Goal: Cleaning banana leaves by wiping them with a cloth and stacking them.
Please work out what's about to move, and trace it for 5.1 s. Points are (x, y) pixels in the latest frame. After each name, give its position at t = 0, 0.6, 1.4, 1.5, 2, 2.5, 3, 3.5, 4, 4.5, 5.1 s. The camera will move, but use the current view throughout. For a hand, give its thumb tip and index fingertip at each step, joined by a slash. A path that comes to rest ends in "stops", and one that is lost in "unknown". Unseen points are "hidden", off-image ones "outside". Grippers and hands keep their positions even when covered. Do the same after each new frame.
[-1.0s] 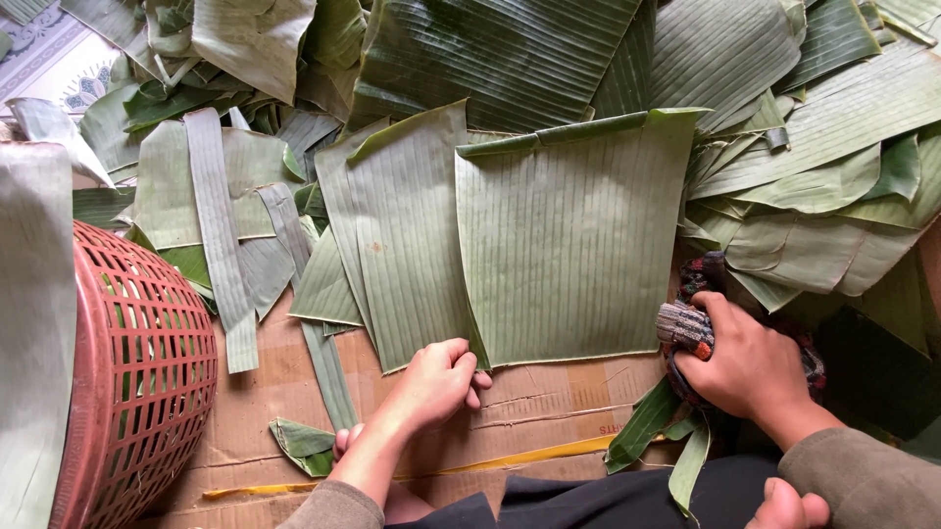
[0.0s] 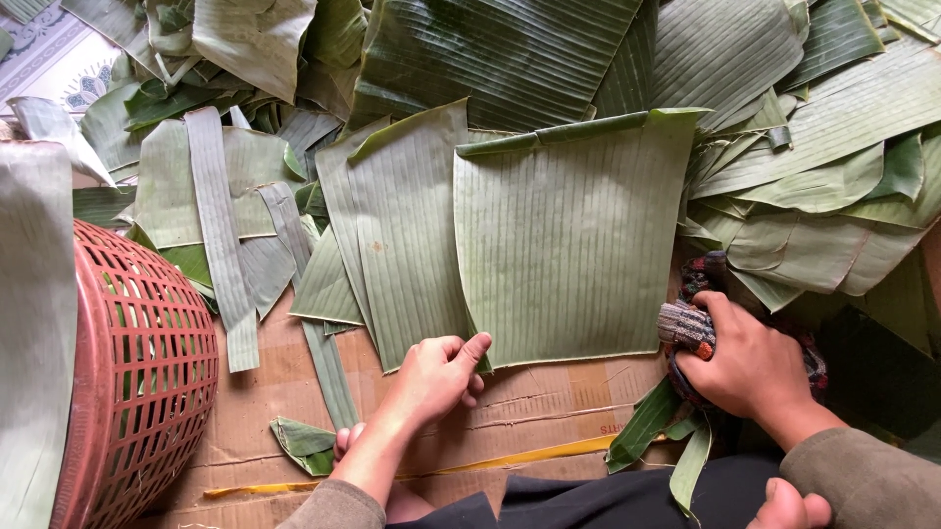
square banana leaf piece with curled edge: (568, 242) (565, 244) (561, 249) (561, 249) (558, 249) (556, 252) (554, 255) (559, 252) (562, 241) (562, 243) (549, 241)
left hand: (489, 334)/(465, 376) (472, 336)/(468, 378) (485, 354)/(470, 385) (477, 351)/(466, 382) (488, 363)/(471, 395) (481, 359)/(472, 390) (475, 355)/(465, 405) (490, 363)/(463, 401) (476, 359)/(470, 391) (486, 364)/(466, 383) (435, 333)/(429, 344)

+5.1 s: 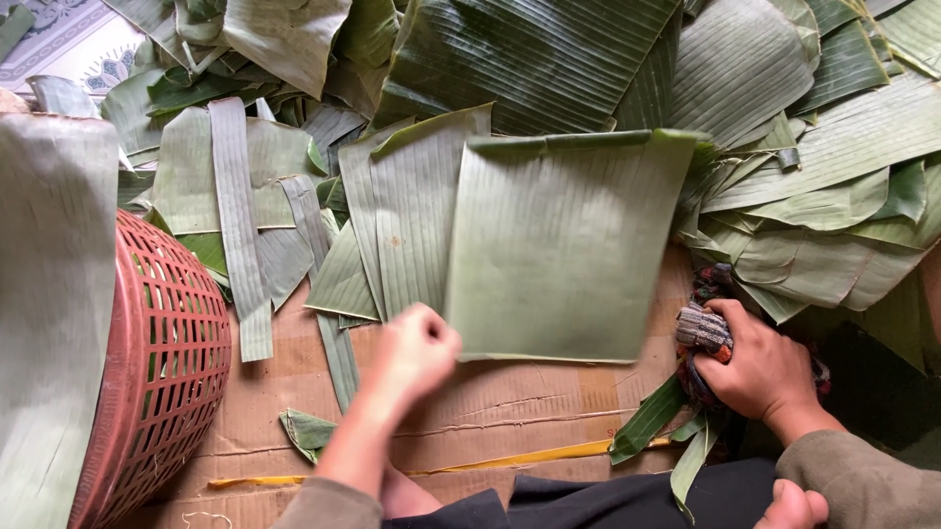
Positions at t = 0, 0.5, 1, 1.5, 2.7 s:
square banana leaf piece with curled edge: (563, 247) (533, 243) (563, 266) (567, 278) (576, 274)
left hand: (448, 332)/(441, 343) (394, 297)/(398, 278) (425, 305)/(433, 289) (421, 303)/(430, 295) (443, 316)/(442, 311)

